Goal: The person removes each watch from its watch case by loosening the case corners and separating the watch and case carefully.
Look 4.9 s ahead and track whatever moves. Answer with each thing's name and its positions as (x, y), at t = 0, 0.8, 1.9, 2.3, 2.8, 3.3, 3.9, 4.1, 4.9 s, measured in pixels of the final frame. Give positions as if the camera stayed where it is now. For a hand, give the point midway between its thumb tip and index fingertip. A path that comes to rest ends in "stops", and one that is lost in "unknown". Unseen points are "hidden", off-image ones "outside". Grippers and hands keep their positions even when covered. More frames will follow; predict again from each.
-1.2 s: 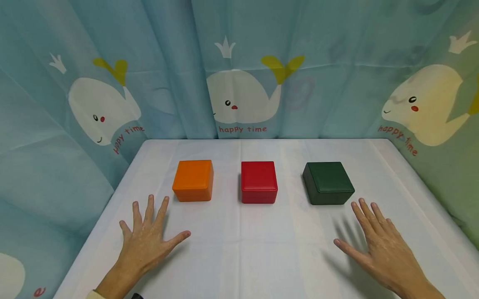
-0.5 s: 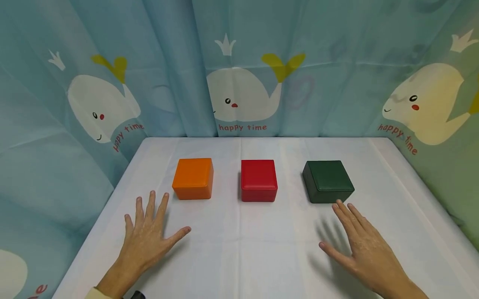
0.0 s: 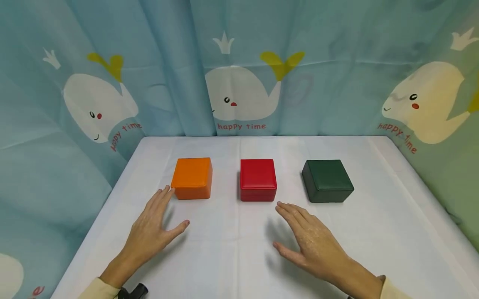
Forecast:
left hand: (179, 206) (182, 199) (179, 184) (178, 180) (180, 174) (183, 173) stops
right hand: (275, 226) (255, 220) (238, 210) (230, 209) (221, 204) (210, 195) (200, 196) (203, 194) (204, 194)

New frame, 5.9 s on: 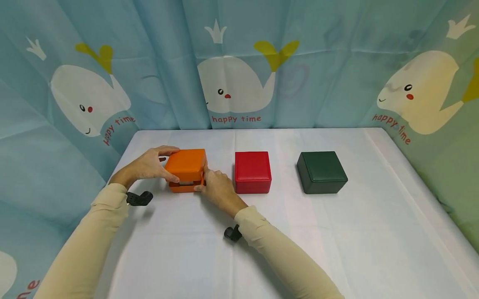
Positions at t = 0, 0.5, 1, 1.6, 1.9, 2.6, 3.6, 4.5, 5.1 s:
orange watch box: (186, 171) (186, 171) (186, 170) (186, 170) (186, 170) (186, 169) (187, 168) (187, 162) (187, 160)
left hand: (179, 164) (179, 163) (178, 162) (178, 159) (177, 158) (177, 155) (177, 149) (175, 143) (175, 140)

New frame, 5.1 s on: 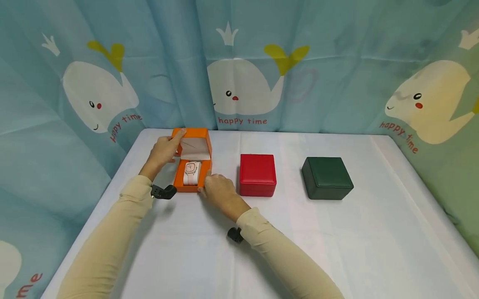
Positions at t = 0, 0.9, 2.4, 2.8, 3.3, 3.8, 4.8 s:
left hand: (182, 139) (179, 157) (190, 171) (191, 172) (191, 172) (188, 172) (188, 169)

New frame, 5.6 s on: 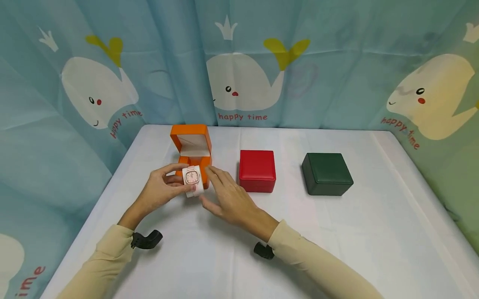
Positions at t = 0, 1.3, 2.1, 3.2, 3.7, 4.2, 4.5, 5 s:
pink wristwatch: (192, 179) (208, 206) (211, 212) (213, 213) stops
white watch cushion: (195, 181) (206, 213) (209, 217) stops
left hand: (190, 177) (206, 205) (209, 217) stops
right hand: (202, 184) (211, 213) (208, 219) (208, 222) (211, 206) (210, 209) stops

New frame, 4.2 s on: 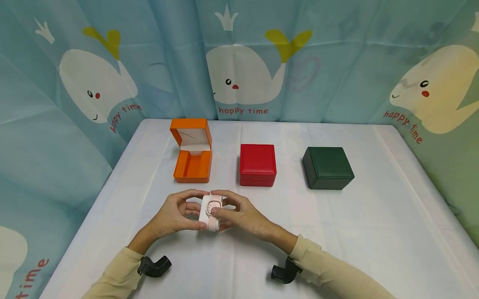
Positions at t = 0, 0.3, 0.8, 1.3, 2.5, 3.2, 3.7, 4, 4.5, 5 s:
pink wristwatch: (214, 210) (214, 211) (214, 211) (215, 210) (214, 211) (213, 213) (212, 214) (212, 214) (220, 217) (214, 229)
white watch cushion: (207, 212) (207, 212) (207, 213) (207, 212) (205, 212) (204, 213) (203, 214) (202, 213) (196, 211) (191, 204)
left hand: (206, 212) (206, 212) (206, 213) (207, 212) (204, 212) (203, 212) (201, 213) (201, 213) (193, 209) (187, 204)

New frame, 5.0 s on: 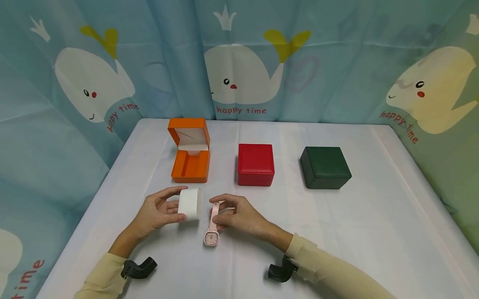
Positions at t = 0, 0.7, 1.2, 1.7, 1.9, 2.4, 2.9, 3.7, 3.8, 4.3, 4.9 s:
pink wristwatch: (213, 229) (194, 217) (183, 216) (178, 216) stops
white watch cushion: (189, 204) (180, 184) (178, 181) (179, 176) (179, 175) (178, 176) (177, 171) (182, 167) (181, 167) (181, 167) (184, 164)
left hand: (186, 204) (174, 183) (172, 180) (172, 173) (173, 173) (171, 171) (177, 172) (181, 168) (181, 167) (180, 167) (185, 165)
right hand: (210, 212) (195, 199) (184, 197) (179, 201) (179, 201) (181, 196) (196, 181) (195, 191) stops

